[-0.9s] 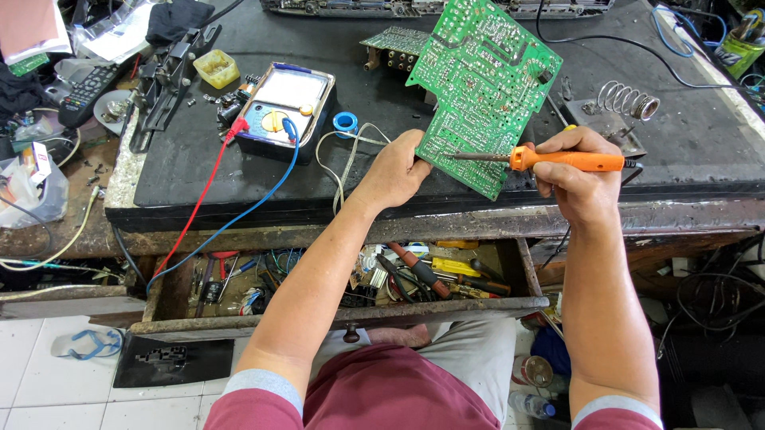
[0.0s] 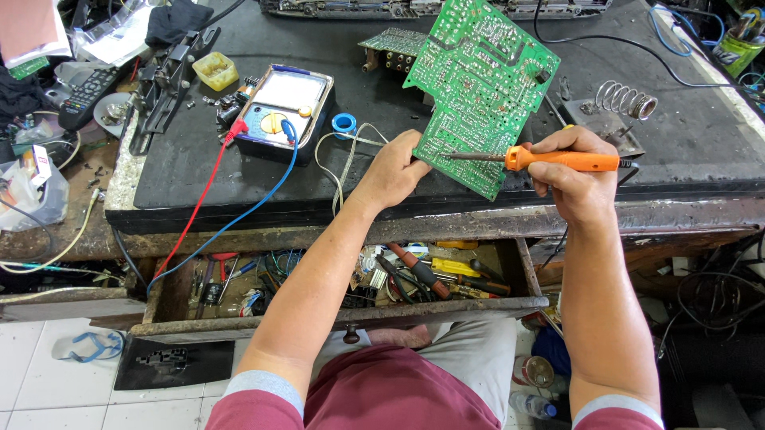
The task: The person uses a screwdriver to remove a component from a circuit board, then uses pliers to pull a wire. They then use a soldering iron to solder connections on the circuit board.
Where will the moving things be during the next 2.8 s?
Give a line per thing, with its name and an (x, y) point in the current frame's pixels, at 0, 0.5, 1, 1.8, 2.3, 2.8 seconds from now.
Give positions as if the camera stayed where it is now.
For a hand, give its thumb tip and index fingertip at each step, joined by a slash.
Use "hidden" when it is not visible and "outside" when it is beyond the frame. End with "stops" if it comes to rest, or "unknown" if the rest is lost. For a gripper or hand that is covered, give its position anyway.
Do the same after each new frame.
orange soldering iron: (538, 159) (554, 154) (539, 178) (557, 208) (561, 210) (582, 200)
small brown circuit board with white cable: (338, 185) (338, 185) (338, 239) (314, 244) (287, 181) (113, 111)
left hand: (430, 164)/(427, 157) (423, 165)/(418, 162) (376, 168)/(372, 165) (350, 278)/(360, 263) (266, 192)/(266, 196) (90, 96)/(107, 106)
right hand: (532, 162)/(540, 145) (557, 168)/(558, 143) (506, 204)/(536, 175) (539, 233)/(557, 208) (544, 232)/(559, 208) (564, 223)/(583, 199)

